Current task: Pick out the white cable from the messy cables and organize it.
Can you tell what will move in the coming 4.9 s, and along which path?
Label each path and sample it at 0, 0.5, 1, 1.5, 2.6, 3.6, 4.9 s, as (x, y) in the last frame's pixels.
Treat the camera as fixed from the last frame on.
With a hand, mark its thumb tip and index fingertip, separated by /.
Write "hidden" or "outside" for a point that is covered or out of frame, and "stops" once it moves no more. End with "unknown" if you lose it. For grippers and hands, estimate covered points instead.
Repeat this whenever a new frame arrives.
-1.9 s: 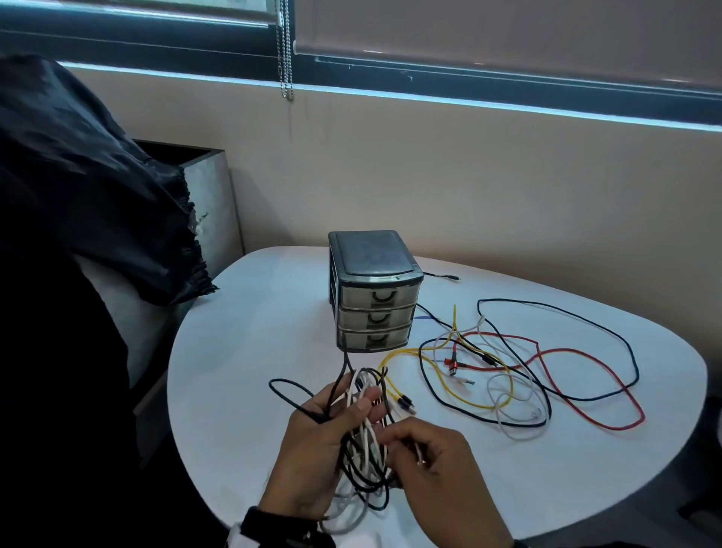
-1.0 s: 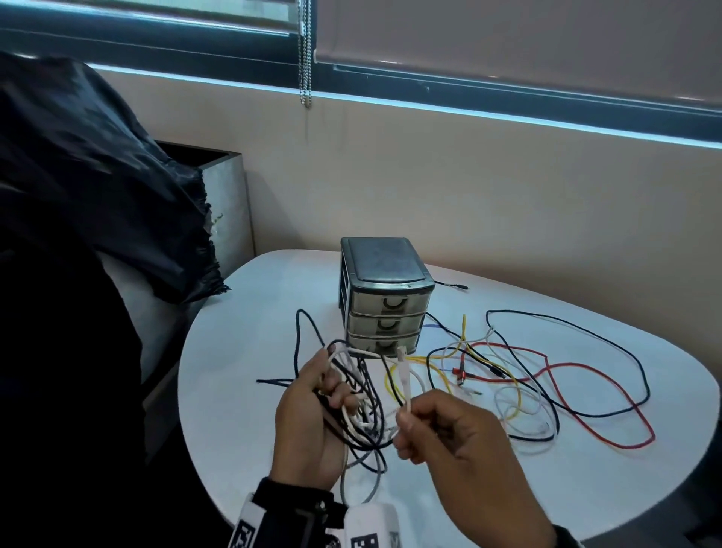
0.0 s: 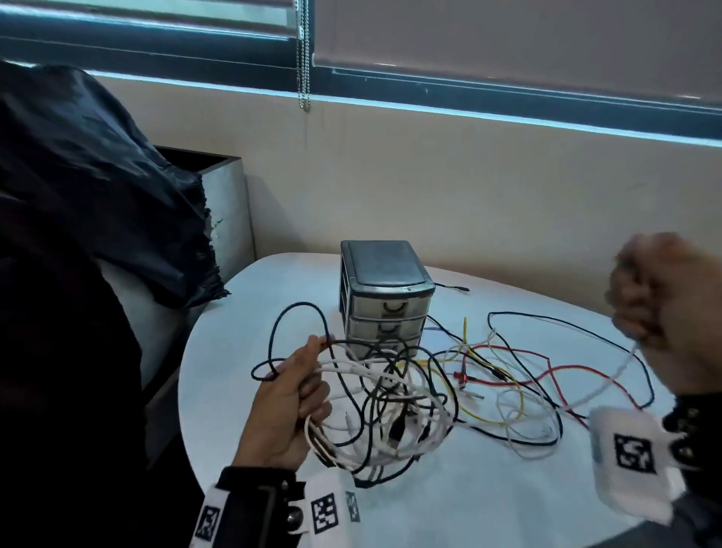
tangled bundle of black and white cables: (372, 407) (347, 392) (335, 390) (351, 383) (312, 385) (446, 441) (350, 371)
thin white USB cable: (587, 398) (440, 486) (401, 502) (441, 359) (519, 302) (507, 286) (387, 331)
left hand: (311, 339)/(334, 344) (292, 317)/(312, 317) (278, 322)/(286, 313) (292, 345)/(308, 330) (203, 349)/(227, 367) (485, 449)/(449, 364) (354, 341)/(335, 317)
right hand: (597, 276)/(594, 283) (387, 440)/(412, 359) (348, 448)/(365, 428) (473, 352)/(471, 368) (614, 265)/(601, 270) (552, 155)/(543, 174) (373, 385)/(376, 366)

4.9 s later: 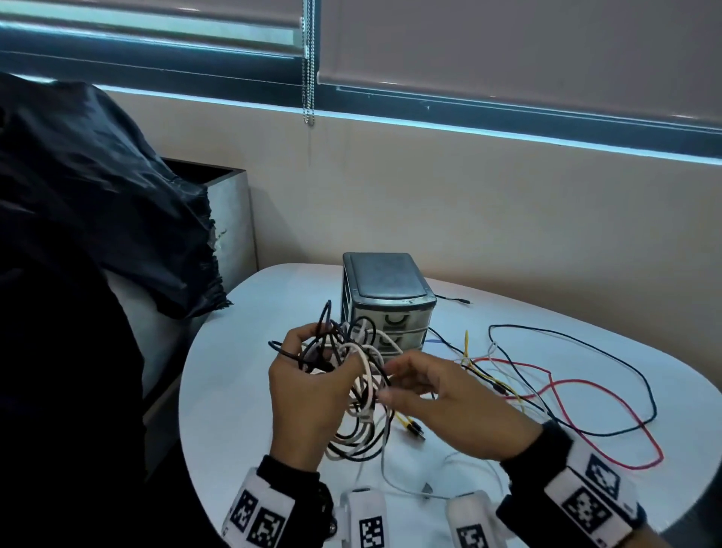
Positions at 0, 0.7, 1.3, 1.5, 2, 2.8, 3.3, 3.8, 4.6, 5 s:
tangled bundle of black and white cables: (352, 384) (347, 372) (342, 363) (352, 362) (359, 365) (358, 357) (341, 353) (286, 340) (319, 349) (365, 376)
thin white USB cable: (389, 345) (394, 322) (410, 308) (395, 341) (396, 319) (424, 315) (412, 350) (423, 303) (408, 296) (392, 267)
left hand: (357, 354)/(338, 330) (358, 336)/(334, 311) (346, 328)/(328, 301) (365, 324)/(341, 298) (380, 343)/(356, 313) (363, 344)/(332, 336) (325, 330)/(313, 330) (261, 318)/(238, 328) (317, 338)/(301, 320) (333, 361)/(344, 368)
right hand: (375, 399)/(378, 379) (406, 341)/(407, 324) (425, 309)/(426, 310) (384, 334)/(395, 351) (401, 307)/(405, 334) (478, 261)/(470, 280) (418, 318)/(390, 334) (457, 302)/(456, 303) (424, 316)/(410, 312) (417, 248)/(410, 278)

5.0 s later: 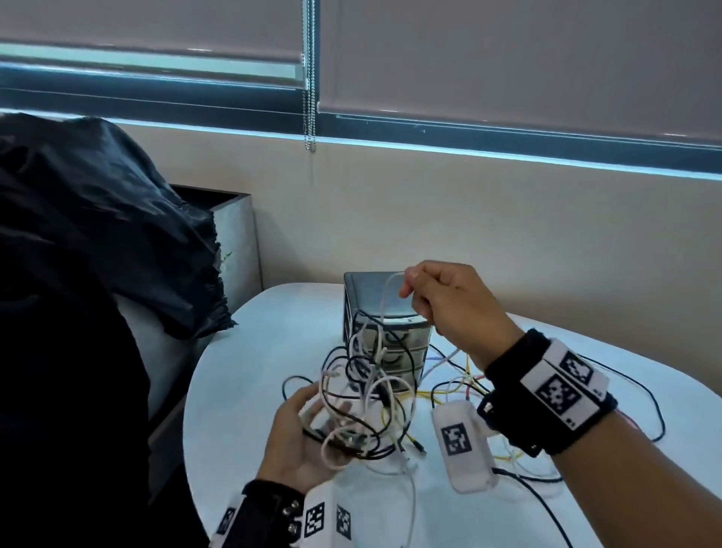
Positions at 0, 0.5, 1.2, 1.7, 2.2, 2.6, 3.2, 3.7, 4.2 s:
tangled bundle of black and white cables: (363, 395) (368, 386) (351, 382) (319, 396) (282, 388) (311, 382) (330, 389) (333, 394) (341, 387)
thin white USB cable: (387, 288) (326, 310) (394, 299) (453, 286) (454, 318) (393, 371) (359, 333) (357, 336) (365, 324)
left hand: (331, 381)/(343, 387) (360, 370)/(359, 377) (359, 382)/(341, 380) (315, 384)/(291, 394) (265, 371)/(247, 389) (299, 353)/(280, 371) (325, 359)/(313, 369) (331, 365)/(315, 377) (341, 372)/(338, 374)
right hand: (410, 270)/(404, 298) (345, 297)/(347, 332) (403, 273)/(413, 310) (520, 233)/(507, 262) (499, 268)/(505, 283) (397, 331)/(399, 337) (368, 342)/(370, 352) (372, 346)/(378, 359) (389, 323)/(387, 329)

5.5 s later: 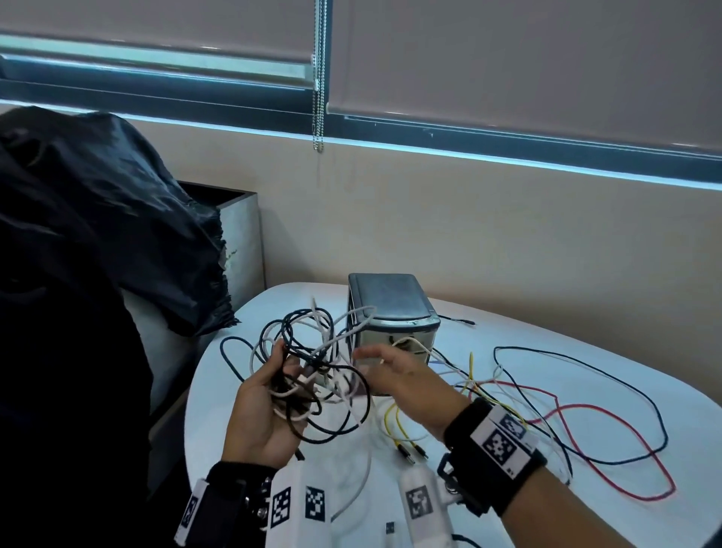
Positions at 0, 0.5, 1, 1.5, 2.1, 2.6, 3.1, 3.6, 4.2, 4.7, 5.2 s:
tangled bundle of black and white cables: (314, 367) (283, 372) (259, 376) (333, 347) (328, 349) (367, 370) (366, 381) (363, 390) (370, 391) (365, 409) (361, 414)
thin white USB cable: (389, 345) (460, 285) (535, 313) (525, 375) stops
thick off-white cable: hidden hidden hidden hidden hidden hidden hidden hidden (402, 341) (406, 372) (405, 368)
left hand: (282, 341)/(290, 349) (253, 351)/(261, 352) (227, 350)/(230, 365) (307, 314)/(315, 315) (295, 322)/(307, 322) (325, 326)/(362, 324) (360, 356)/(383, 334) (356, 351)/(382, 340) (365, 374)/(381, 365) (356, 364)/(373, 372) (358, 381)/(380, 377)
right hand: (359, 371)/(349, 364) (521, 270)/(510, 284) (579, 278)/(580, 291) (379, 392)/(378, 395) (416, 402)/(417, 432) (451, 351)/(451, 357) (361, 359)/(376, 374) (379, 334)/(391, 364) (407, 319)/(416, 347) (359, 392)/(380, 326) (353, 389)/(345, 392)

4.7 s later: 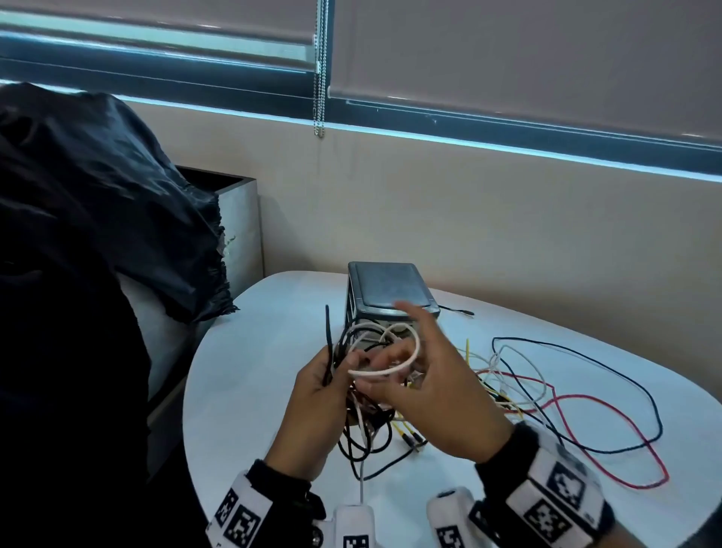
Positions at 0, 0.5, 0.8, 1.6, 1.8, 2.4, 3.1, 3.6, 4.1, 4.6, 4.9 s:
tangled bundle of black and white cables: (363, 395) (359, 401) (364, 399) (377, 420) (371, 411) (347, 395) (331, 385) (346, 395) (340, 380) (352, 390) (369, 391)
thick off-white cable: (406, 359) (405, 355) (415, 320) (414, 299) (426, 309) (389, 279) (326, 279) (386, 288) (352, 273) (384, 286) (408, 265)
left hand: (355, 351)/(372, 359) (357, 368)/(379, 364) (344, 357)/(359, 365) (359, 372)/(379, 379) (354, 367)/(373, 374) (351, 366)/(354, 372) (312, 362)/(318, 366) (331, 363)/(330, 381) (309, 344)/(316, 362) (333, 352)/(330, 375) (351, 331)/(360, 351)
right hand: (358, 379)/(380, 312) (352, 376)/(343, 379) (417, 309)/(407, 325) (365, 370)/(372, 390) (368, 369)/(387, 396) (347, 395)/(386, 407) (361, 418)/(365, 422) (348, 419)/(353, 422) (358, 442)/(359, 435) (365, 425)/(370, 433) (393, 371)/(397, 398)

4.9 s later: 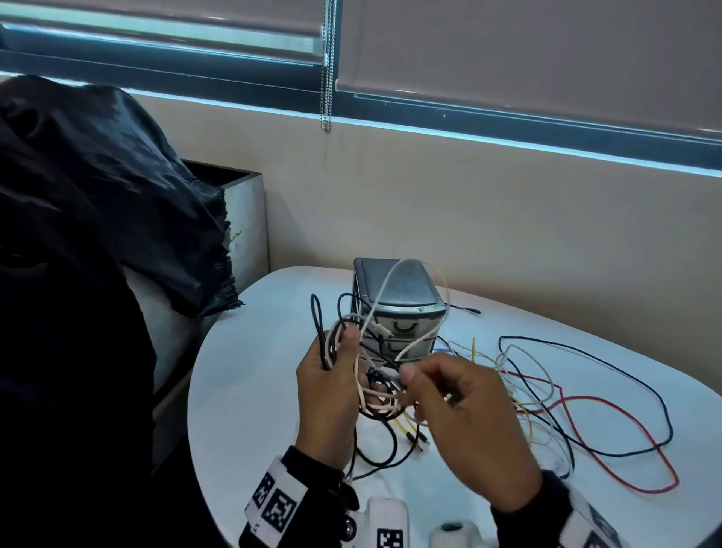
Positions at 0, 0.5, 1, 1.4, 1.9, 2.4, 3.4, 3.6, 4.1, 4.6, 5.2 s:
tangled bundle of black and white cables: (375, 390) (412, 412) (415, 405) (403, 412) (399, 412) (364, 408) (368, 382) (379, 424) (362, 428) (319, 395) (309, 391)
thick off-white cable: (415, 262) (504, 287) (502, 303) (477, 314) (430, 357) (468, 490) (516, 313) (399, 342) (413, 359) (484, 335) (483, 380)
left hand: (356, 328)/(365, 349) (400, 339)/(415, 352) (411, 385)/(407, 355) (403, 381)/(411, 344) (396, 366)/(394, 361) (355, 356)/(361, 350) (318, 344)/(328, 362) (344, 347)/(351, 379) (327, 356)/(336, 374) (258, 318)/(256, 357) (224, 297)/(236, 340)
right hand: (399, 370)/(403, 398) (412, 324)/(417, 350) (450, 314)/(461, 352) (415, 411)/(429, 407) (432, 379)/(437, 405) (440, 393)/(441, 422) (596, 286)/(604, 298) (484, 358)/(485, 338) (423, 357)/(430, 380) (503, 330)/(501, 357) (399, 400)/(401, 424)

